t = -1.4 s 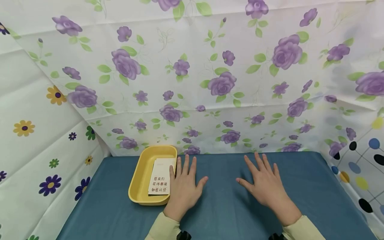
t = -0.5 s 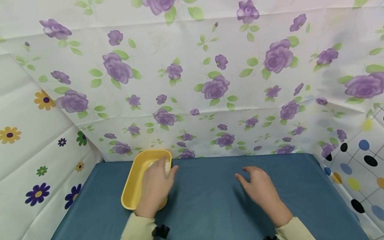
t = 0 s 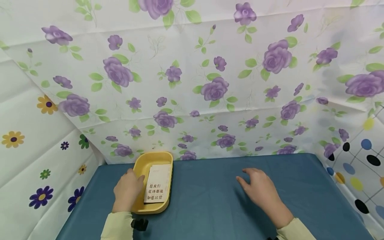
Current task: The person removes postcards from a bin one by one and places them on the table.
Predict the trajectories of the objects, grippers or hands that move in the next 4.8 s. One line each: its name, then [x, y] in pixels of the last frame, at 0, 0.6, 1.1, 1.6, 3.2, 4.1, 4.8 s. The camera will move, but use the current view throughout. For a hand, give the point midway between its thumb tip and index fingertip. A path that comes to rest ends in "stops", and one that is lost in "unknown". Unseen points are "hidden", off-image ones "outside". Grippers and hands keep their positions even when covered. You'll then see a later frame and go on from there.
yellow plastic bin: [151, 183] [157, 182] [173, 181] [179, 181] stops
white postcard with horizontal red text: [158, 183] [158, 183] [158, 183] [158, 183] [182, 184] [200, 157] [218, 173]
left hand: [136, 173] [139, 181] [154, 179] [160, 178] stops
right hand: [235, 174] [234, 174] [218, 175] [184, 177] [181, 180] [202, 155] [221, 171]

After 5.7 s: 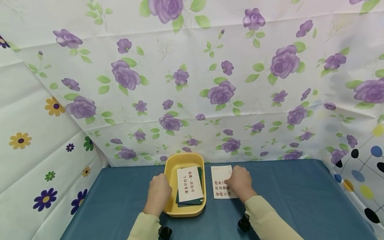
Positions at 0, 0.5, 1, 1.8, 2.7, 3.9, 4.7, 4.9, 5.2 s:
white postcard with vertical red text: [190, 184] [190, 184] [190, 184] [189, 184] [186, 186] [193, 165] [232, 172] [233, 177] [233, 179]
right hand: [225, 178] [220, 169] [187, 171] [182, 187] [184, 186] [198, 163] [236, 171] [236, 175] [235, 178]

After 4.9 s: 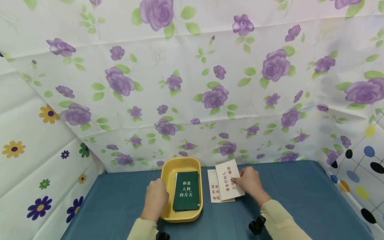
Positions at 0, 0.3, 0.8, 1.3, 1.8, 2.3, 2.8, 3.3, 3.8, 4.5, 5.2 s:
right hand: [233, 178] [232, 181] [230, 184] [229, 184] [229, 184] [230, 182] [229, 183] [215, 173] [180, 182] [180, 195] [182, 186]

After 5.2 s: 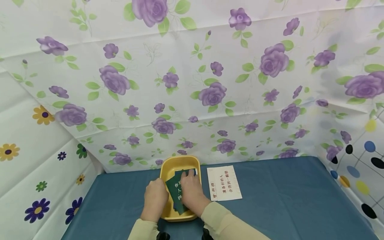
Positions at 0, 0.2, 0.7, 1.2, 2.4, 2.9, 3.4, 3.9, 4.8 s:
green postcard with white text: [182, 191] [181, 191] [180, 186] [189, 166] [233, 174] [233, 179] [233, 181] stops
right hand: [181, 185] [183, 183] [183, 180] [193, 164] [237, 172] [236, 179] [237, 179] [236, 181] [233, 173]

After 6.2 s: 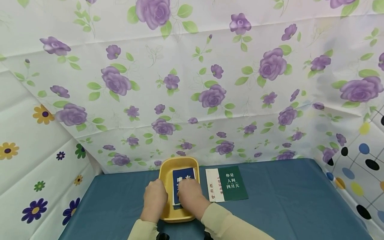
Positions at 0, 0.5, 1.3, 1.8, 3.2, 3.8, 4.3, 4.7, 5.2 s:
blue postcard with bold white text: [185, 186] [184, 186] [180, 192] [179, 190] [216, 161] [240, 172] [240, 178] [241, 180] [241, 181]
right hand: [179, 189] [178, 192] [180, 193] [182, 186] [219, 163] [245, 173] [245, 178] [245, 181] [244, 183]

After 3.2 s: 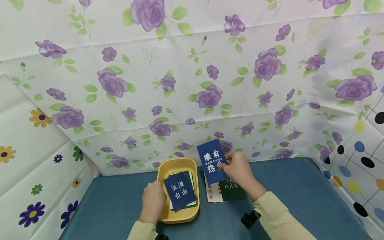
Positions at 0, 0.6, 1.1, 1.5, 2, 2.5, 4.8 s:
blue postcard with bold white text: [214, 161] [238, 172] [238, 178] [239, 180] stops
right hand: [217, 163] [243, 173] [243, 178] [243, 181] [242, 182] [241, 183] [179, 193]

